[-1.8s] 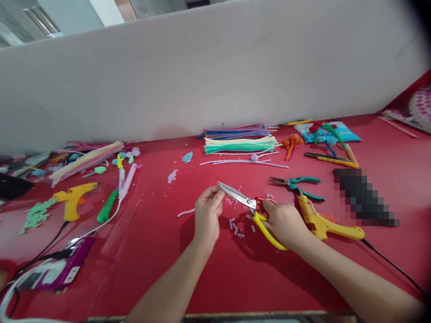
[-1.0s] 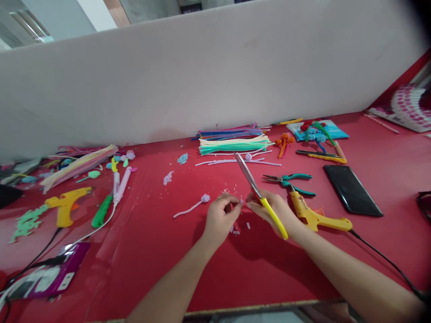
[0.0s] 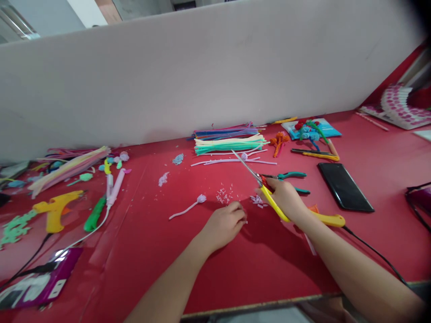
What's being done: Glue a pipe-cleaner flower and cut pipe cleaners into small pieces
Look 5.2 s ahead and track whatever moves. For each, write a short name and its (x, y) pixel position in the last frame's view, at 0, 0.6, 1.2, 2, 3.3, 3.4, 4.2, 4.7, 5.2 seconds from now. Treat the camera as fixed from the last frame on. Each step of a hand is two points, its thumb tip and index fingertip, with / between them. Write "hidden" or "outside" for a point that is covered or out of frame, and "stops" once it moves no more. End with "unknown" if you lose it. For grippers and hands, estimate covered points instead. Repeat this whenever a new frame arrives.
yellow-handled scissors: (263, 187) (254, 203) (251, 203) (246, 206) (245, 204) (245, 205) (255, 196) (251, 202) (245, 206)
small lilac pipe-cleaner piece: hidden (240, 207) (242, 209) (215, 186) (212, 186) (212, 186) (239, 204) (239, 208) (214, 188)
left hand: (245, 221)/(248, 223) (239, 206)/(241, 208) (240, 214)/(244, 213) (218, 193)/(217, 191) (217, 193)/(216, 192) (217, 193)/(215, 192) (237, 204)/(240, 206) (242, 211)/(242, 211) (218, 193)/(218, 193)
right hand: (261, 191)/(265, 194) (249, 208)/(251, 210) (248, 211)/(250, 212) (244, 211)/(256, 210) (243, 211)/(256, 210) (243, 211)/(256, 210) (245, 205)/(247, 208) (245, 209)/(250, 211) (243, 213)/(255, 211)

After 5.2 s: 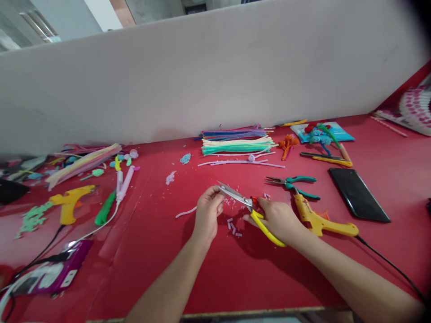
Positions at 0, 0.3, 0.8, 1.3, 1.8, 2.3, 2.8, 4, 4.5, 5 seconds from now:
yellow-handled scissors: (252, 208) (252, 208) (252, 209) (253, 208) (256, 203) (265, 204) (258, 210) (251, 209) (251, 208) (253, 206)
small lilac pipe-cleaner piece: (222, 188) (221, 188) (220, 187) (221, 187) (235, 194) (250, 209) (249, 211) (219, 188) stops
left hand: (226, 194)/(225, 194) (225, 193)/(225, 194) (224, 193)/(225, 194) (224, 192)/(225, 192) (236, 197)/(238, 197) (250, 212)/(252, 216) (248, 215)/(251, 214) (223, 194)/(222, 195) stops
right hand: (250, 215)/(262, 214) (250, 214)/(263, 214) (249, 215)/(264, 215) (250, 214)/(265, 215) (253, 208)/(259, 210) (256, 209)/(256, 212) (254, 213)/(259, 215) stops

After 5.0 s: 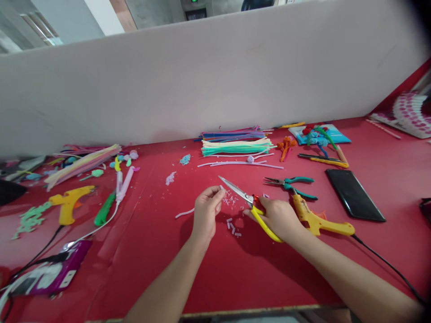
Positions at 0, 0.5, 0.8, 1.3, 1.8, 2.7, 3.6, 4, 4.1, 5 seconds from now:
yellow-handled scissors: (253, 205) (266, 202) (260, 203) (252, 206) (249, 208) (249, 209) (249, 209) (254, 201) (255, 200) (259, 206)
small lilac pipe-cleaner piece: (222, 188) (247, 207) (250, 210) (226, 193) (219, 188) (218, 188) (218, 188) (219, 187) (221, 188) (245, 208)
left hand: (223, 193)/(223, 193) (248, 208)/(249, 210) (250, 214)/(251, 215) (228, 196)/(227, 195) (223, 194)/(223, 195) (221, 194)/(221, 193) (221, 194)/(220, 196) (221, 192)/(222, 191) (222, 192)/(224, 192) (246, 209)/(246, 210)
right hand: (251, 211)/(264, 212) (254, 207)/(255, 209) (254, 210)/(256, 212) (250, 213)/(259, 208) (248, 214)/(260, 213) (248, 215)/(260, 214) (249, 216)/(260, 214) (252, 208)/(264, 206) (253, 206)/(263, 205) (252, 211)/(257, 212)

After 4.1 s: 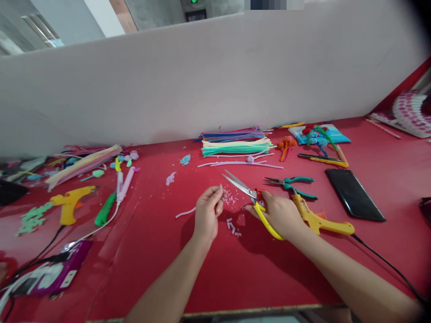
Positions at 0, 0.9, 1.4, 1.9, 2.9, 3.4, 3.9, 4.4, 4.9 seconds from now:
yellow-handled scissors: (255, 200) (259, 206) (249, 207) (249, 208) (248, 209) (248, 209) (249, 208) (263, 200) (268, 189)
small lilac pipe-cleaner piece: (221, 188) (245, 207) (219, 186) (218, 187) (216, 187) (216, 187) (217, 187) (244, 200) hidden
left hand: (222, 192)/(224, 192) (246, 209)/(246, 209) (220, 193)/(219, 191) (220, 194)/(219, 192) (219, 193)/(219, 192) (219, 193)/(218, 192) (219, 192)/(219, 193) (242, 203)/(244, 205) (237, 201)/(238, 208)
right hand: (253, 206)/(263, 205) (252, 211)/(256, 211) (248, 214)/(260, 213) (248, 214)/(260, 213) (246, 215)/(260, 216) (247, 216)/(259, 215) (248, 215)/(260, 216) (254, 205)/(257, 208) (269, 195)/(271, 196)

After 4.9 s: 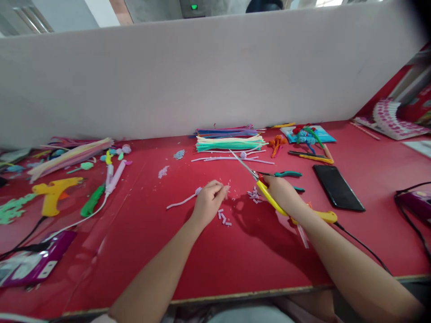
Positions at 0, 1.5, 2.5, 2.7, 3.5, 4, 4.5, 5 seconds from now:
yellow-handled scissors: (258, 181) (246, 197) (248, 197) (247, 196) (244, 199) (243, 199) (242, 200) (246, 202)
small lilac pipe-cleaner piece: hidden (236, 201) (239, 202) (237, 197) (213, 179) (212, 179) (212, 180) (216, 182)
left hand: (227, 190)/(229, 198) (236, 204)/(237, 202) (235, 205)/(238, 205) (234, 199)/(235, 200) (216, 184)/(215, 184) (214, 184)/(214, 185) (214, 186)/(213, 186) (217, 186)/(218, 186)
right hand: (259, 186)/(261, 189) (244, 202)/(248, 206) (245, 204)/(247, 206) (243, 202)/(250, 203) (242, 205)/(251, 203) (242, 205)/(251, 203) (240, 205)/(250, 204) (246, 209)/(254, 206)

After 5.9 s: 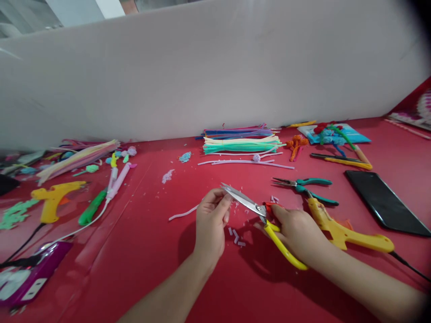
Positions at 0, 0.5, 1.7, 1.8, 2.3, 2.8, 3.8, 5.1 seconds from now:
yellow-handled scissors: (264, 216) (263, 215) (284, 212) (282, 215) (266, 210) (264, 215) (264, 215) (272, 214)
small lilac pipe-cleaner piece: (227, 190) (227, 190) (264, 219) (265, 220) (236, 194) (227, 189) (226, 188) (255, 209)
left hand: (231, 198)/(230, 196) (230, 197)/(230, 196) (264, 221)/(265, 227) (263, 223)/(264, 225) (238, 200)/(239, 198) (230, 195)/(229, 193) (230, 194)/(230, 194) (254, 212)/(253, 212)

